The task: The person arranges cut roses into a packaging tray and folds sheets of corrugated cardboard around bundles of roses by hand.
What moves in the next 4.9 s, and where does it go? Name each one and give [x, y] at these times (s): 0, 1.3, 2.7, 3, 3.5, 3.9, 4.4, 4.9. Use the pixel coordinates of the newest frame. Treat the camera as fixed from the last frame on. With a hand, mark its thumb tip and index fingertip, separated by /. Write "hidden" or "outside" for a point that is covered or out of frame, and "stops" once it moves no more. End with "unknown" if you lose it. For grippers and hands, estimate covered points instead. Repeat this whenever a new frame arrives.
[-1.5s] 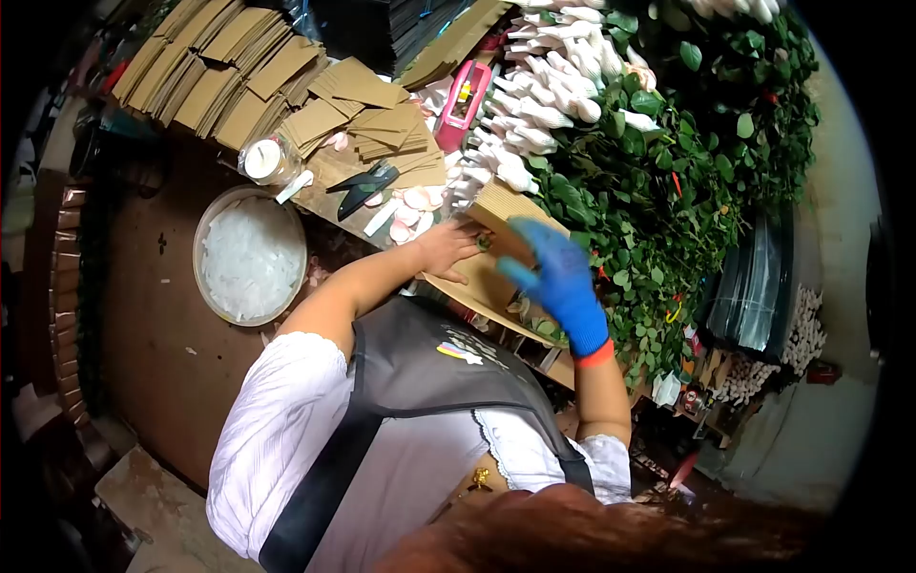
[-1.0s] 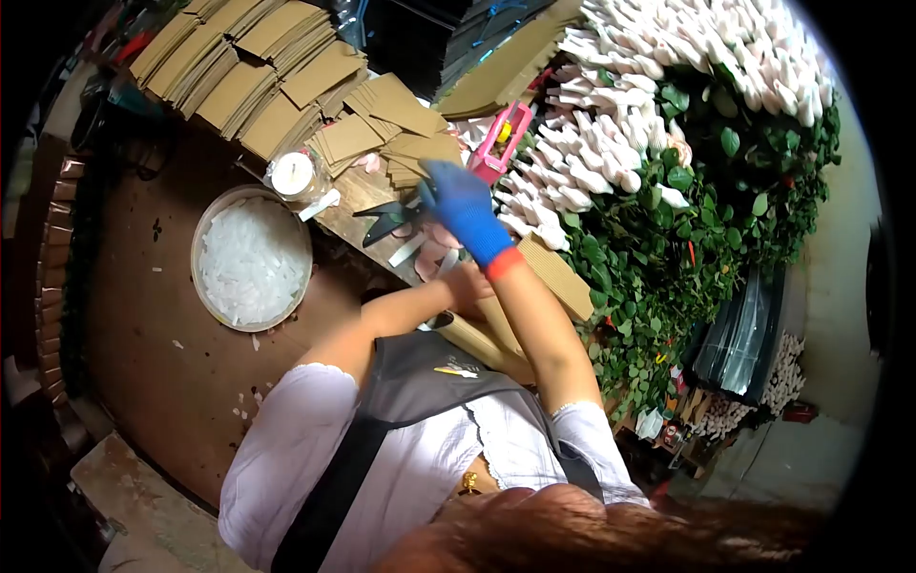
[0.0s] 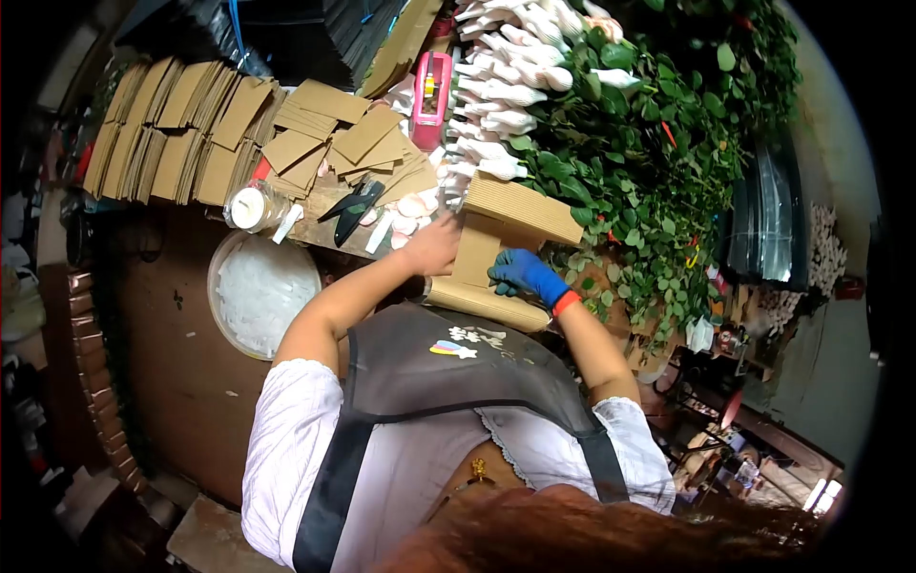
long-stemmed pale pink rose: hidden hidden hidden [611, 155] [640, 164] [625, 221] [533, 289] [528, 288]
left hand: [458, 261]/[466, 243] [471, 270]/[473, 262] [474, 266]/[475, 260] [472, 266]/[474, 260] [474, 265]/[474, 260] [476, 271]/[484, 254] [475, 286]/[490, 245] [469, 285]/[476, 266]
right hand: [490, 272]/[495, 277] [621, 187]/[629, 174] [637, 226]/[642, 210] [703, 219]/[713, 208] [742, 266]/[750, 254] [728, 328]/[730, 314] [634, 338]/[629, 326] [646, 210]/[651, 191]

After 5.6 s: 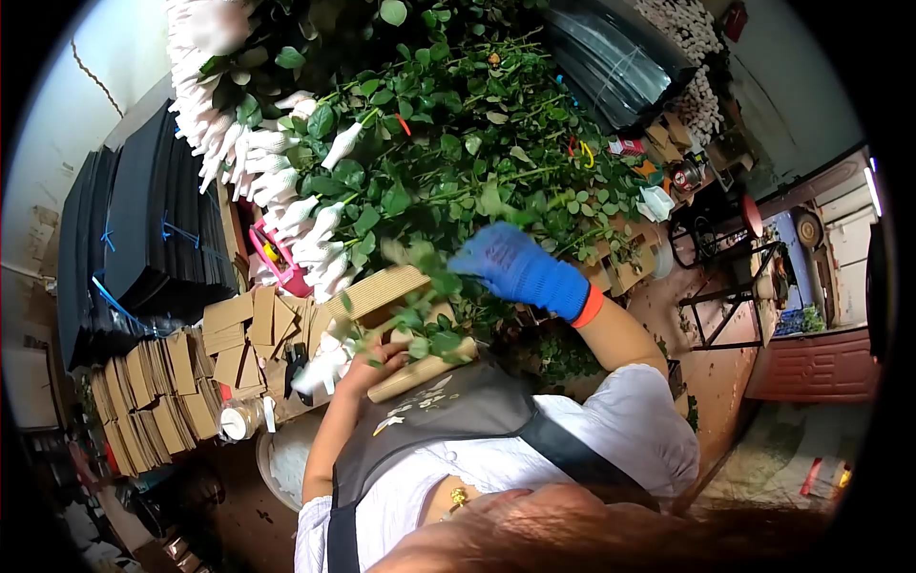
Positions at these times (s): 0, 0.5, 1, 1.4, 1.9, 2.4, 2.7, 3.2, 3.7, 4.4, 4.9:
long-stemmed pale pink rose: [437, 294] [477, 305] stops
pair of long-stemmed pale pink roses: hidden hidden [447, 173] [441, 193] [457, 279] [459, 288] [451, 285] [468, 294] [514, 271] [479, 294] [478, 293]
left hand: [405, 361]/[405, 338] [405, 356]/[400, 339] [401, 350]/[402, 341] [403, 347]/[403, 340] [398, 350]/[401, 335] [389, 351]/[390, 344] [398, 350]/[393, 335] [397, 343]/[376, 324] [398, 345]/[392, 325] [396, 336]/[380, 316] [396, 336]/[382, 314]
right hand: [472, 265]/[459, 264] [496, 254]/[491, 244] [502, 160]/[484, 138] [506, 160]/[498, 142] [490, 239]/[474, 231] [477, 256]/[472, 243] [501, 249]/[489, 244] [509, 270]/[502, 269] [571, 241]/[551, 231] [486, 278]/[484, 276] [465, 134]/[458, 118]

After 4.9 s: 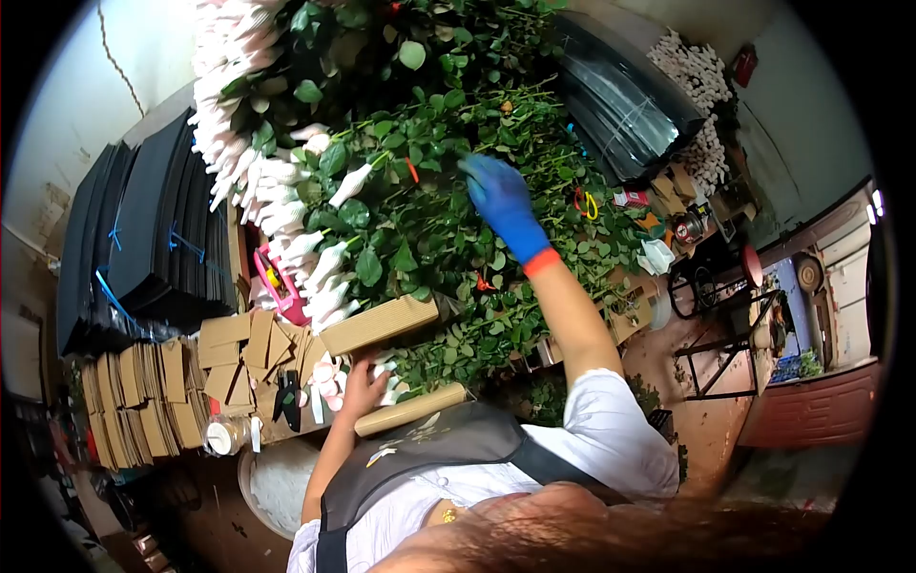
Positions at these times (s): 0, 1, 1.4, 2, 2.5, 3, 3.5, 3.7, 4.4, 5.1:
long-stemmed pale pink rose: [429, 201] [430, 174] [483, 179] [446, 336] [437, 338] [429, 342] stops
white mesh bud sleeves: hidden hidden hidden [376, 369] [372, 355] [363, 360] [352, 362] [332, 370] [336, 417] [361, 433]
left hand: [388, 375]/[376, 352] [385, 370]/[380, 364] [382, 362]/[378, 349] [381, 368]/[379, 352] [379, 363]/[370, 358] [350, 363]/[354, 363] [362, 359]/[360, 364] [343, 365]/[347, 371] [334, 385]/[333, 391] [372, 403]/[361, 399]
right hand: [471, 183]/[466, 167] [468, 155]/[442, 137] [582, 190]/[572, 167] [496, 316]/[489, 301] [398, 351]/[400, 334] [401, 350]/[396, 331] [406, 353]/[400, 331] [408, 355]/[403, 331] [404, 372]/[408, 338] [393, 392]/[394, 377]

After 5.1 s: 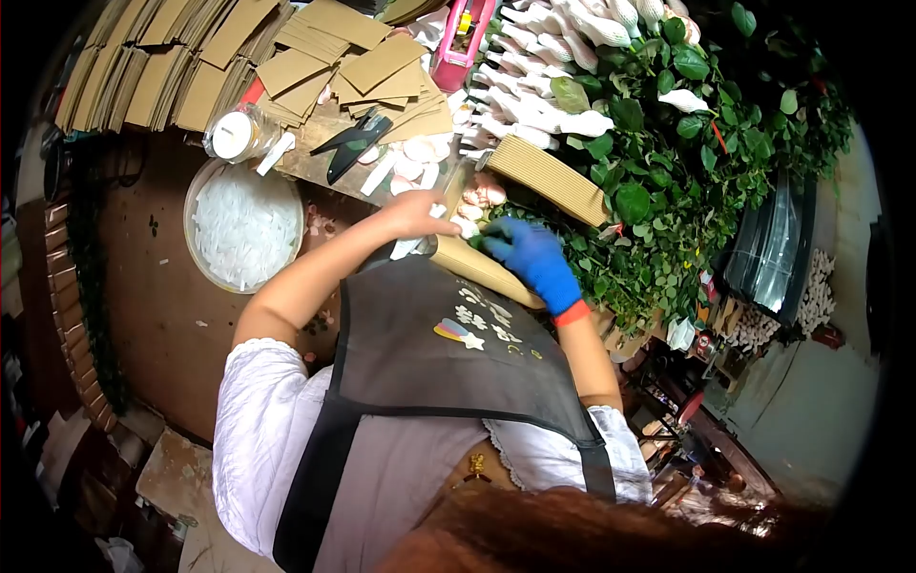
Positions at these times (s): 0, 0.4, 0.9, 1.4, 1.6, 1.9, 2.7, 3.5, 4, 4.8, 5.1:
white mesh bud sleeves: [411, 245] [428, 233] [260, 238] hidden hidden hidden hidden hidden hidden hidden hidden
left hand: [452, 229]/[437, 211] [455, 216]/[447, 227] [276, 233]/[267, 234] [455, 223]/[450, 185] [461, 236]/[463, 177] [460, 238]/[468, 180] [475, 211]/[473, 191] [482, 199]/[471, 180] [480, 201]/[469, 174] outside [425, 75]/[437, 62]
right hand: [489, 241]/[497, 227] [478, 245]/[487, 236] [488, 242]/[494, 240] [481, 241]/[485, 241] [486, 238]/[492, 236] [476, 225]/[486, 217] [484, 222]/[495, 211] [500, 210]/[503, 201] [499, 207]/[497, 190] [516, 250]/[522, 222] [535, 239]/[546, 182]

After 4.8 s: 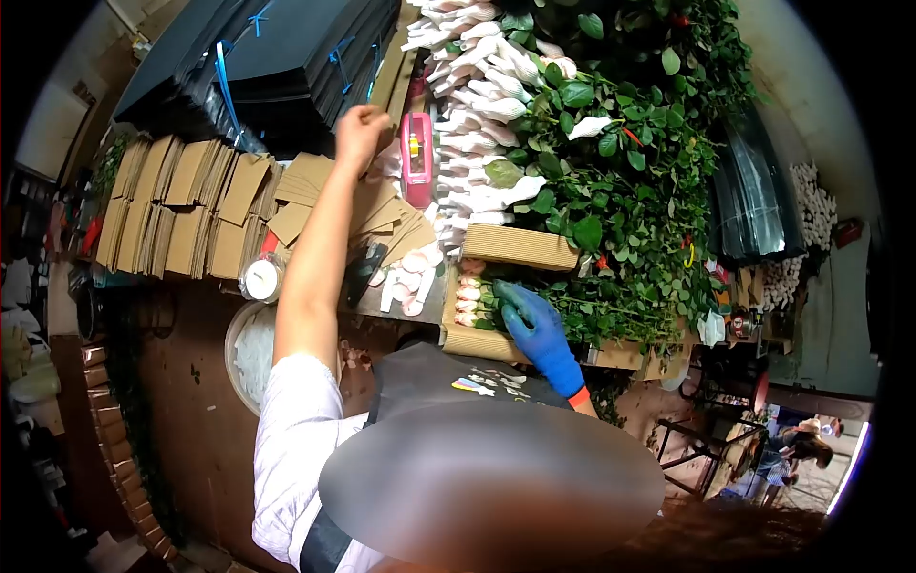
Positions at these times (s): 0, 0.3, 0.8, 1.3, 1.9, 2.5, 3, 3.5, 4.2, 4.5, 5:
large corrugated cardboard sheet: [386, 86] [386, 127] [548, 205] [522, 179] [522, 195] [521, 200] [522, 199] [517, 209] [518, 212] [518, 210] [539, 195]
left hand: [384, 118]/[373, 112] [381, 203]/[385, 193] [452, 292]/[441, 295] [454, 311]/[436, 311] [489, 317]/[509, 283] [489, 320]/[508, 284] [488, 319]/[507, 283] [487, 319]/[492, 287] [485, 318]/[495, 287] [485, 318]/[489, 290] [493, 318]/[501, 285]
right hand: [506, 311]/[502, 287] [502, 290]/[499, 247] [553, 294]/[552, 291] [503, 324]/[490, 314] [510, 353]/[498, 328] [501, 345]/[496, 337] [502, 352]/[497, 333] [478, 262]/[482, 236] [469, 262]/[475, 244] [466, 262]/[472, 247] [500, 259]/[506, 225]

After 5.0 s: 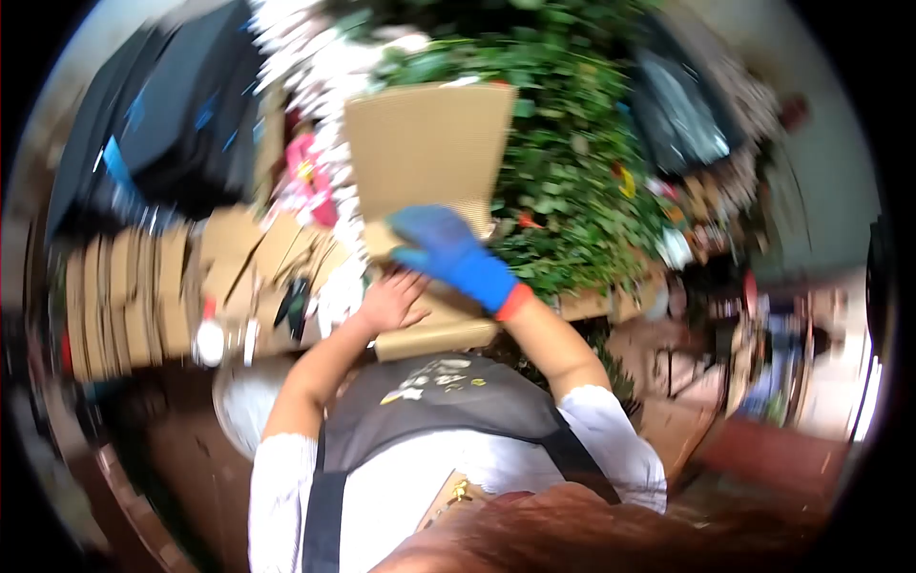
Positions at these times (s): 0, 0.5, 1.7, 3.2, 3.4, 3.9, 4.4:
large corrugated cardboard sheet: [426, 179] [429, 193] [434, 216] [424, 222] [423, 221] [429, 217] [421, 195]
small cardboard rectangle: hidden hidden [269, 258] [352, 358] [341, 340] [373, 300] [407, 302]
left hand: [426, 312]/[424, 278] [424, 314]/[420, 285] [421, 313]/[420, 275] [425, 305]/[429, 274] [418, 296]/[429, 271] [420, 306]/[423, 276] [402, 311]/[402, 284]
right hand: [396, 258]/[393, 222] [398, 270]/[390, 236] [279, 262]/[275, 252] [356, 344]/[345, 328] [348, 325]/[351, 307] [383, 298]/[372, 284] [413, 278]/[430, 294]

